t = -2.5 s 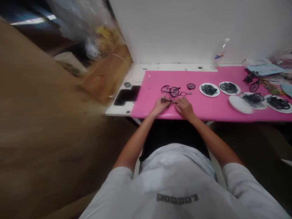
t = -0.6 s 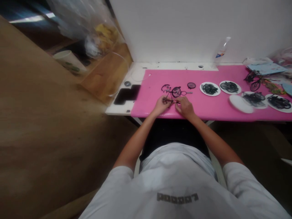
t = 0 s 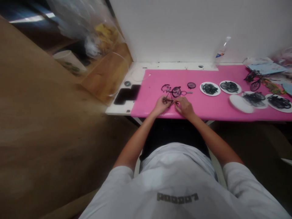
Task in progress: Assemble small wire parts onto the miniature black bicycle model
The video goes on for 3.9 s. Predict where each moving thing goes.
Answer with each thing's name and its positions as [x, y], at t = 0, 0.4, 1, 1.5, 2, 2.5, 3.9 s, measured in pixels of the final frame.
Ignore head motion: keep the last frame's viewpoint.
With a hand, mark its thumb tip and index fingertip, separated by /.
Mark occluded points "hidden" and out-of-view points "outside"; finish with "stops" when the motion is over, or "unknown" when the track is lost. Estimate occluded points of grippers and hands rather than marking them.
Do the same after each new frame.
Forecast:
miniature black bicycle model: [172, 95] [172, 95] [169, 92] stops
small thin black screwdriver: [177, 102] [177, 102] [182, 100] [194, 96] hidden hidden hidden
left hand: [172, 103]/[169, 99] [172, 102]/[169, 99] [172, 100]/[166, 98] [167, 98]/[163, 96] [167, 99]/[164, 97] stops
right hand: [175, 103]/[173, 102] [176, 103]/[173, 102] [181, 100]/[179, 101] [193, 97]/[193, 97] [182, 102]/[182, 98] [186, 98]/[184, 96] [186, 99]/[186, 95]

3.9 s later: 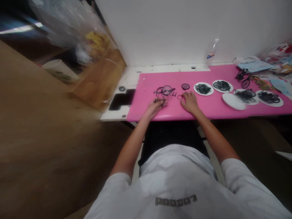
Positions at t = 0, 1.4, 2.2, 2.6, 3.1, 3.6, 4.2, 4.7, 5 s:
black wire ring part with a stem: [180, 97] [178, 99] [176, 98] [177, 97] [179, 93] [175, 94] [172, 100] stops
left hand: [164, 102]/[160, 100] [164, 102]/[160, 100] [165, 102]/[161, 100] [166, 102]/[162, 100] [165, 103]/[162, 99] [163, 102]/[158, 97] [171, 100]/[173, 98] [169, 98]/[171, 99] [170, 99]/[172, 101]
right hand: [181, 100]/[181, 96] [182, 101]/[180, 97] [180, 99]/[178, 99] [180, 99]/[179, 100] [182, 95]/[181, 96] [177, 96]/[177, 98] [172, 102]/[171, 103] stops

